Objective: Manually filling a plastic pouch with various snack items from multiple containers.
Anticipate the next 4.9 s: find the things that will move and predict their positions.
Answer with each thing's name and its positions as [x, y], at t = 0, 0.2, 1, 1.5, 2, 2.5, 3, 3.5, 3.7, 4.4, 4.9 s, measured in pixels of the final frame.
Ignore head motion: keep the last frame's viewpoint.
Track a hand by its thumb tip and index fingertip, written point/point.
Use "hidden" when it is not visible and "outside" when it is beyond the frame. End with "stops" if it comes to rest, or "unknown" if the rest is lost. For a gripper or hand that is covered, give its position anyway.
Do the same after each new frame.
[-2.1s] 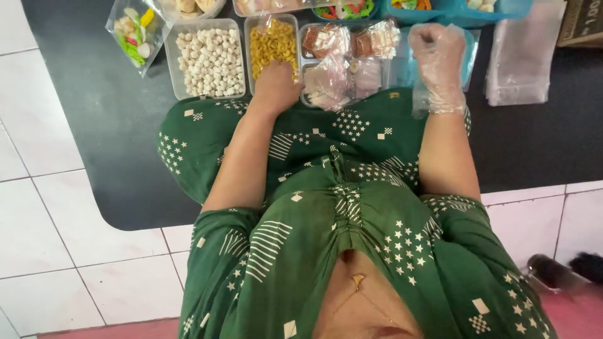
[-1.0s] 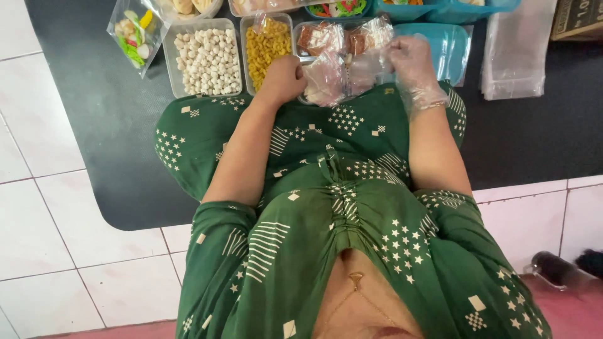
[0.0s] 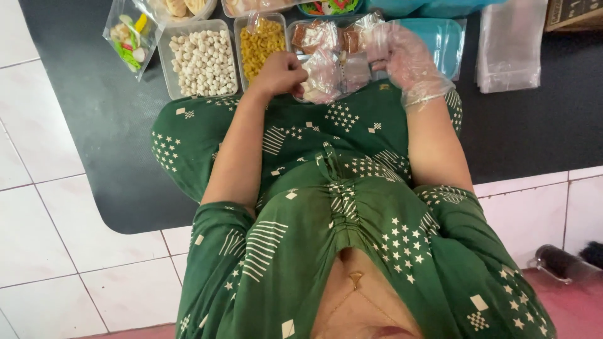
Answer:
small clear plastic pouch: [378, 44] [376, 47] [347, 59] [345, 63] [342, 62] [345, 66] [342, 55] [334, 50] [332, 54] [302, 61] [286, 51]
left hand: [302, 77]/[298, 80] [321, 63]/[314, 71] [332, 66]/[328, 68] [335, 65]/[329, 68] [326, 76]/[339, 56] [334, 68]/[328, 71] [320, 58]/[316, 60] [296, 45]/[308, 50] [307, 66]/[308, 53] [312, 76]/[300, 55] [304, 59]/[287, 29]
right hand: [393, 36]/[383, 29] [376, 53]/[374, 38] [364, 52]/[362, 61] [355, 57]/[360, 59] [338, 75]/[335, 57] [350, 59]/[342, 56] [365, 55]/[364, 55] [351, 66]/[357, 63] [366, 54]/[368, 51] [301, 57]/[294, 51] [290, 38]/[301, 32]

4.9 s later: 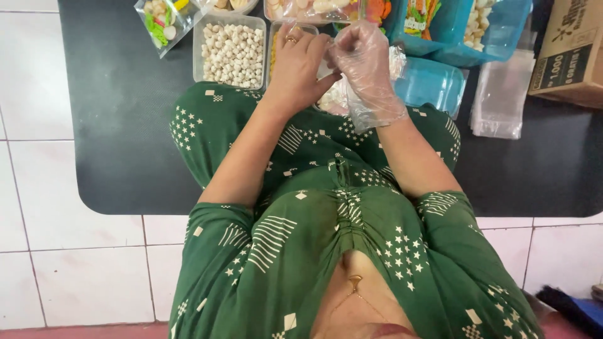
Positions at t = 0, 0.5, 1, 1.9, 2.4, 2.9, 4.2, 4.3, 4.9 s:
small clear plastic pouch: [328, 62] [301, 42] [264, 22] [207, 31] [220, 33] [220, 31] [215, 32] [215, 33] [206, 25]
left hand: [337, 74]/[332, 43] [296, 44]/[295, 34] [265, 35]/[264, 12] [219, 42]/[191, 21] [225, 52]/[214, 26] [223, 49]/[216, 32] [230, 47]/[213, 27] [228, 44]/[213, 27] [222, 42]/[212, 25]
right hand: [332, 52]/[345, 49] [303, 54]/[294, 43] [265, 35]/[269, 32] [240, 56]/[237, 50] [233, 36]/[230, 33] [227, 32]/[214, 32] [217, 31]/[199, 25] [219, 30]/[199, 24] [206, 44]/[199, 36]

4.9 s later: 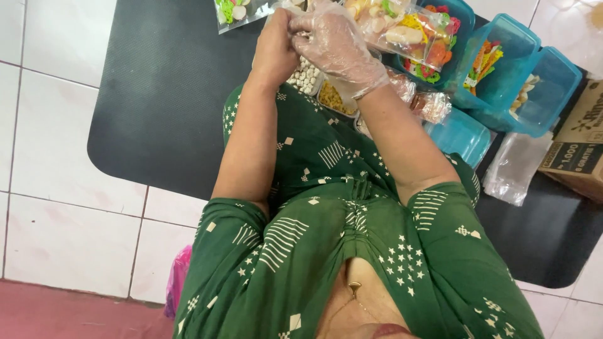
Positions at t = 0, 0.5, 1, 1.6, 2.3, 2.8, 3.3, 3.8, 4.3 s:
small clear plastic pouch: [295, 24] [312, 40] [318, 31] [327, 36] [324, 33] [335, 45] [321, 44] [307, 26] [279, 22]
left hand: [296, 43]/[295, 25] [304, 38]/[307, 21] [284, 12]/[286, 11] [315, 44]/[316, 26] [309, 40]/[307, 25] [303, 27]/[298, 14] [333, 64]/[325, 24] [297, 38]/[292, 26] [282, 35]/[280, 23]
right hand: [297, 42]/[291, 33] [317, 29]/[318, 22] [336, 30]/[339, 28] [343, 27]/[346, 30] [348, 33]/[354, 33] [351, 34]/[363, 42] [326, 41]/[332, 43] [325, 19]/[327, 17] [301, 63]/[301, 66]

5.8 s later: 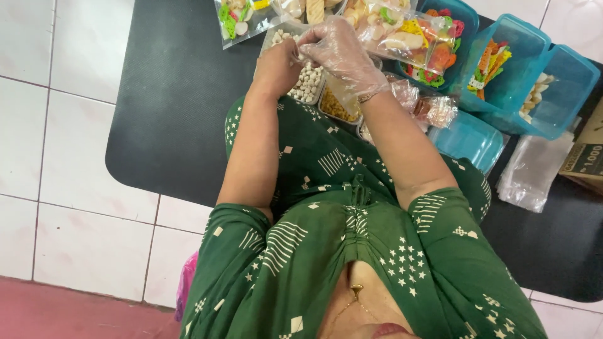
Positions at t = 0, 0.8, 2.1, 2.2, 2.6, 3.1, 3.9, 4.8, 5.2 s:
small clear plastic pouch: [300, 45] [304, 45] [305, 47] [306, 48] [306, 50] [309, 48] [311, 54] stops
left hand: [298, 64]/[293, 61] [302, 67]/[299, 59] [310, 62]/[301, 58] [310, 64]/[301, 54] [310, 65]/[305, 50] [312, 64]/[310, 48] [319, 65]/[313, 53] [319, 71]/[315, 53] [329, 69]/[318, 55]
right hand: [305, 52]/[301, 52] [308, 50]/[309, 40] [306, 51]/[315, 50] [308, 52]/[315, 52] [314, 56]/[308, 51] [310, 50]/[315, 51] [324, 52]/[329, 52] [325, 49]/[338, 50] [322, 52]/[327, 53]

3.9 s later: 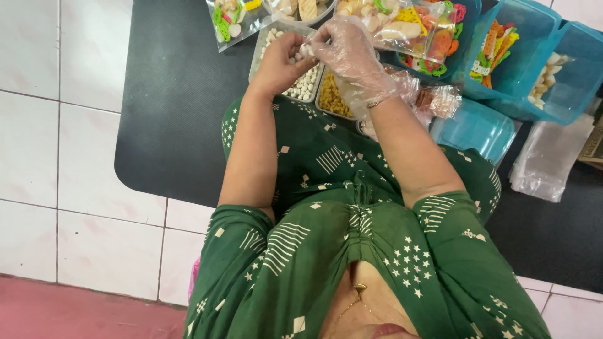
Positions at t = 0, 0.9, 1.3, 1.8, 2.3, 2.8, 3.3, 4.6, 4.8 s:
small clear plastic pouch: [305, 50] [310, 51] [308, 50] [294, 29] [280, 32] [289, 36] [290, 34] [312, 48] [311, 50]
left hand: [314, 61]/[308, 49] [315, 67]/[310, 49] [324, 65]/[312, 51] [303, 35]/[289, 34] [292, 29]/[286, 26] [300, 36]/[293, 31] [301, 38]/[293, 35] [320, 56]/[312, 46] [320, 59]/[312, 48]
right hand: [317, 47]/[322, 47] [319, 44]/[333, 44] [315, 48]/[320, 49] [311, 15]/[309, 14] [316, 74]/[319, 78] [311, 70]/[313, 74] [318, 54]/[321, 53] [314, 48]/[329, 48] [316, 54]/[323, 53]

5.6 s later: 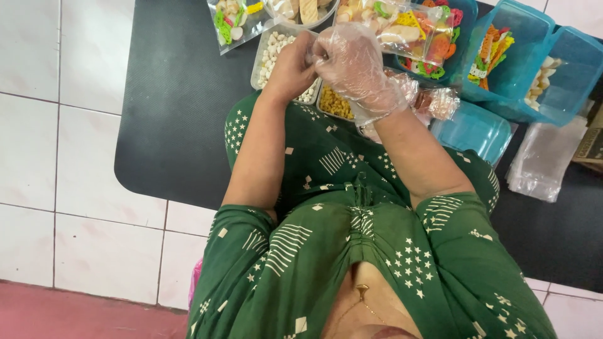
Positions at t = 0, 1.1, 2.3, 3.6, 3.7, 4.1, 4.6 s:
small clear plastic pouch: [314, 54] [322, 59] [323, 52] [321, 61] [321, 61] [327, 58] [328, 62]
left hand: [319, 63]/[313, 52] [326, 58]/[327, 57] [325, 57]/[324, 53] [324, 53]/[318, 53] [325, 53]/[322, 54] [328, 64]/[326, 58] [330, 70]/[328, 64]
right hand: [320, 58]/[325, 59] [334, 50]/[337, 45] [333, 50]/[337, 49] [333, 62]/[338, 61] [333, 63]/[340, 61] [339, 58]/[336, 51] [336, 59]/[342, 59]

